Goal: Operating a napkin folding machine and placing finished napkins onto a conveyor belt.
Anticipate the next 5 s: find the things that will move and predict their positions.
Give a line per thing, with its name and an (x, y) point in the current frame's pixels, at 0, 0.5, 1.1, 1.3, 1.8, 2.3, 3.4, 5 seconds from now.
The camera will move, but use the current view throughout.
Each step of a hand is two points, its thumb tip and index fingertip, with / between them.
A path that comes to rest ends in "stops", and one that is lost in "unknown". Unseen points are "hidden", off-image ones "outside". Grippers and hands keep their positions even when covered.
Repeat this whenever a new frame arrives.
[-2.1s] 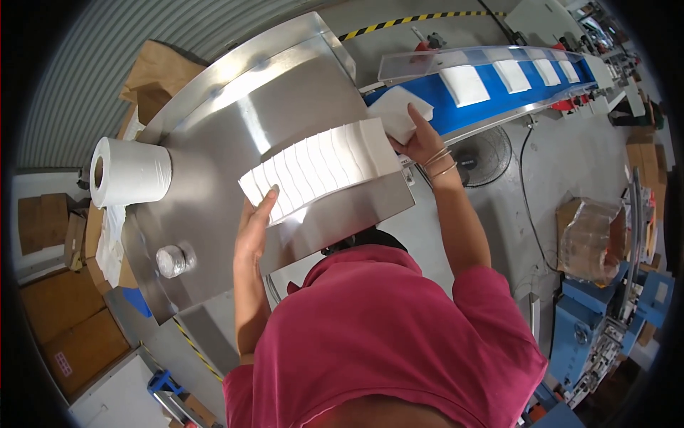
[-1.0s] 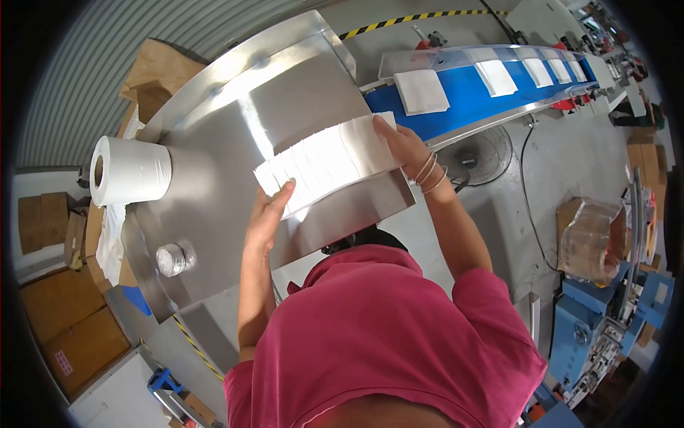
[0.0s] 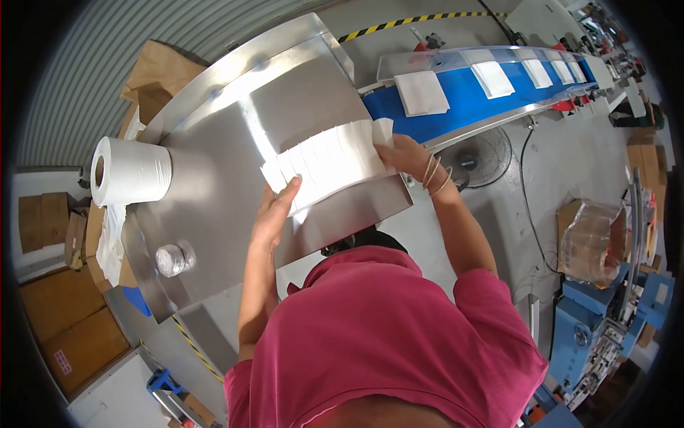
row of white folded napkins: (327, 163) (331, 160) (344, 160) (340, 161) (345, 160) (339, 160) (354, 155) (355, 154)
small white napkin stack: (383, 134) (491, 87) (491, 87) (491, 87) (491, 87) (491, 87) (491, 87) hidden
small white napkin stack: hidden hidden hidden hidden (401, 102) (464, 89) stops
small white napkin stack: hidden hidden hidden hidden hidden (383, 133) (582, 80) (582, 80)
left hand: (298, 179)/(272, 180) (302, 174)/(276, 176) (313, 172)/(279, 182) (319, 169)/(284, 178) (321, 170)/(285, 181) (331, 168)/(293, 175) (343, 160)/(319, 164) (354, 157)/(331, 156)
right hand: (376, 157)/(381, 148) (370, 127)/(367, 135) (388, 124)/(377, 132) (373, 127)/(369, 131) (398, 118)/(381, 131) (380, 135)/(377, 138) (372, 139)/(369, 132) (359, 138)/(360, 139)

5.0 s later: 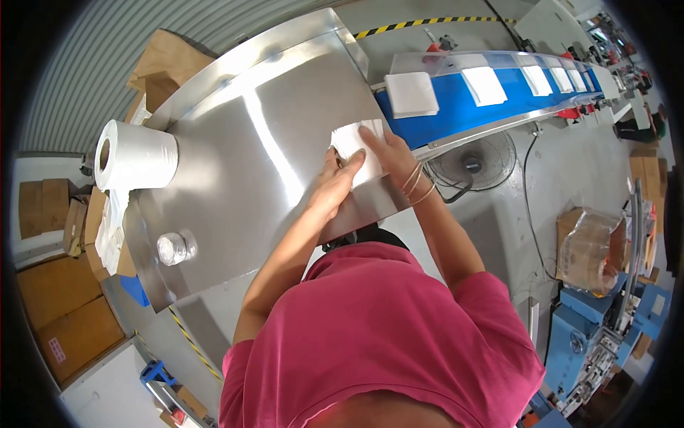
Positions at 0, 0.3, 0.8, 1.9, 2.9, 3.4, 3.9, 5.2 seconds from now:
row of white folded napkins: (358, 150) (346, 147) (343, 167) (449, 95) hidden hidden hidden hidden
small white napkin stack: hidden (368, 135) (440, 92) (526, 83) hidden hidden hidden hidden
left hand: (358, 151)/(334, 150) (358, 149)/(331, 151) (343, 173)/(344, 153) (360, 160)/(353, 133) (237, 368)/(228, 364) (190, 404)/(190, 404) (205, 426)/(206, 425) outside
right hand: (363, 133)/(364, 135) (359, 143)/(369, 137) (445, 94)/(440, 93) (466, 90)/(472, 86) (190, 377)/(186, 373) (166, 398)/(166, 396) (163, 406)/(160, 400) outside

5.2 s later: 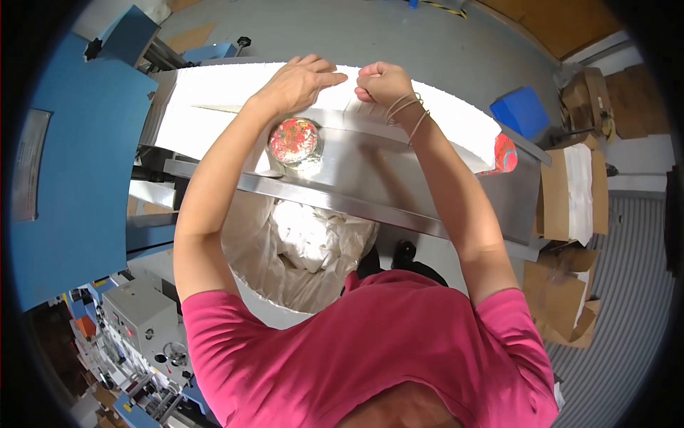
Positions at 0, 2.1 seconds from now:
right hand: (359, 79)/(360, 76) (345, 76)/(359, 70)

